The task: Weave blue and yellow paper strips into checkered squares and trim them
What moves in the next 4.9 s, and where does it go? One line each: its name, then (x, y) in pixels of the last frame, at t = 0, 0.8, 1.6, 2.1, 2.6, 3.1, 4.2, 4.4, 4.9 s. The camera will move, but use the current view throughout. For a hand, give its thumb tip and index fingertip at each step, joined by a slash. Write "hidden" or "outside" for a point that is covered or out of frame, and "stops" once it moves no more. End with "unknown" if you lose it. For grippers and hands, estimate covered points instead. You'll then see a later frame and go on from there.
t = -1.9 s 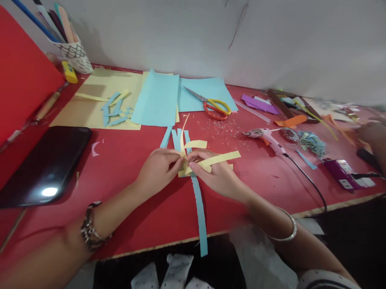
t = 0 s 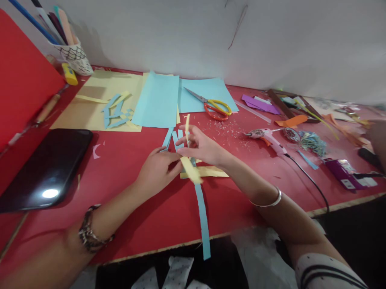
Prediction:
left hand: (181, 161)/(182, 169) (180, 159)/(180, 169) (179, 159)/(181, 171) (181, 157)/(175, 175) (185, 168)/(183, 172) (185, 171)/(188, 166) (185, 179)/(182, 168) (184, 178)/(180, 168) (182, 171)/(184, 167)
right hand: (176, 152)/(179, 131) (222, 153)/(219, 145) (200, 172)/(194, 175) (194, 166)/(195, 158) (232, 146)/(231, 137) (207, 169)/(202, 169) (195, 178)/(194, 169) (194, 179)/(194, 165) (197, 173)/(195, 167)

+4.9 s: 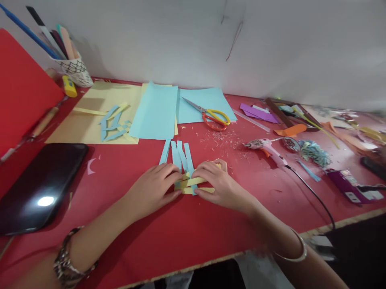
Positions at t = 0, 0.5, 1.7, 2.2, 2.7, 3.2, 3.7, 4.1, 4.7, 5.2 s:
left hand: (179, 187)/(181, 182) (178, 187)/(184, 181) (178, 192)/(175, 188) (177, 192)/(173, 189) (175, 192)/(175, 188) (177, 193)/(174, 190) (175, 192)/(174, 190) stops
right hand: (195, 189)/(192, 182) (198, 193)/(194, 181) (196, 183)/(197, 182) (197, 181)/(200, 186) (192, 186)/(187, 182) (193, 193)/(189, 182) (193, 192)/(192, 185) (190, 193)/(188, 182) stops

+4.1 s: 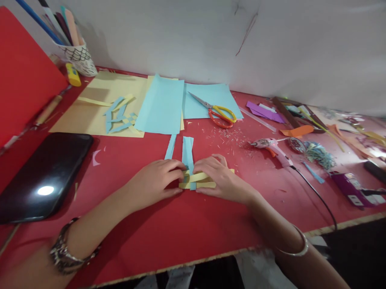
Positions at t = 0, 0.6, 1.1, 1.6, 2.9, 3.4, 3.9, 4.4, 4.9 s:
left hand: (180, 187)/(180, 185) (180, 187)/(180, 184) (178, 187)/(179, 184) (178, 188)/(179, 185) (188, 185)/(186, 188) (190, 184)/(184, 177) (192, 187)/(195, 175) (193, 184)/(193, 172) (189, 185)/(193, 172)
right hand: (196, 189)/(193, 178) (195, 188)/(190, 178) (195, 187)/(190, 178) (198, 175)/(204, 181) (202, 178)/(204, 185) (199, 178)/(202, 185) (198, 179)/(204, 185) stops

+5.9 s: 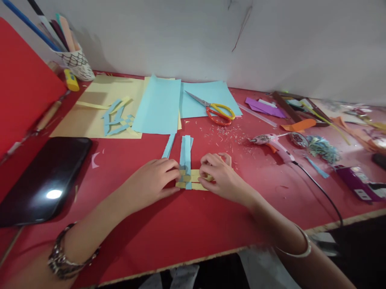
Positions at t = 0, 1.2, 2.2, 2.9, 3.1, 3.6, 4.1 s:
left hand: (179, 185)/(174, 184) (180, 182)/(179, 182) (181, 182)/(178, 182) (180, 181)/(178, 182) (182, 183)/(178, 183) (188, 180)/(186, 170) (183, 179)/(188, 169)
right hand: (201, 175)/(206, 181) (210, 173)/(204, 179) (201, 184)/(198, 179) (201, 185)/(197, 180) (199, 177)/(206, 185) (199, 179)/(199, 184) (199, 177)/(200, 183)

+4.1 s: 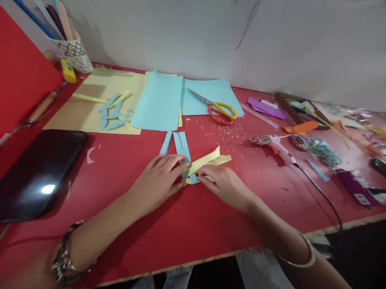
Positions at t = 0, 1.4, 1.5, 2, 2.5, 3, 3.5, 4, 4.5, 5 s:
left hand: (182, 178)/(188, 167) (185, 179)/(188, 178) (182, 177)/(189, 178) (177, 178)/(188, 178) (187, 179)/(183, 183) (187, 183)/(185, 185) (188, 183)/(186, 184) (186, 183)/(184, 185) (186, 184)/(184, 184) (185, 183)/(187, 180)
right hand: (199, 176)/(199, 183) (200, 177)/(202, 185) (201, 177)/(202, 185) (200, 177)/(204, 186) (199, 180)/(203, 186) (209, 173)/(207, 169) (198, 183)/(196, 176) (197, 181)/(197, 171) (201, 174)/(200, 173) (205, 172)/(211, 184)

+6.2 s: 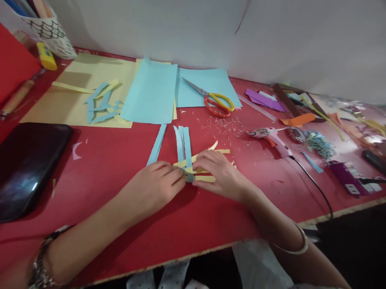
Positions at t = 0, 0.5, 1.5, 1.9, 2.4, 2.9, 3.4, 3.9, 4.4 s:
left hand: (176, 178)/(179, 183) (177, 176)/(178, 181) (181, 180)/(188, 177) (181, 181)/(184, 180) (179, 177)/(178, 183) (178, 179)/(179, 181) (179, 180)/(185, 178) (181, 181)/(187, 178) (181, 182)/(188, 179)
right hand: (193, 179)/(195, 174) (193, 179)/(191, 177) (201, 157)/(204, 164) (201, 159)/(203, 163) (195, 179)/(191, 172) (192, 179)/(191, 179) (195, 172)/(194, 168) (204, 157)/(204, 162) (204, 157)/(207, 166)

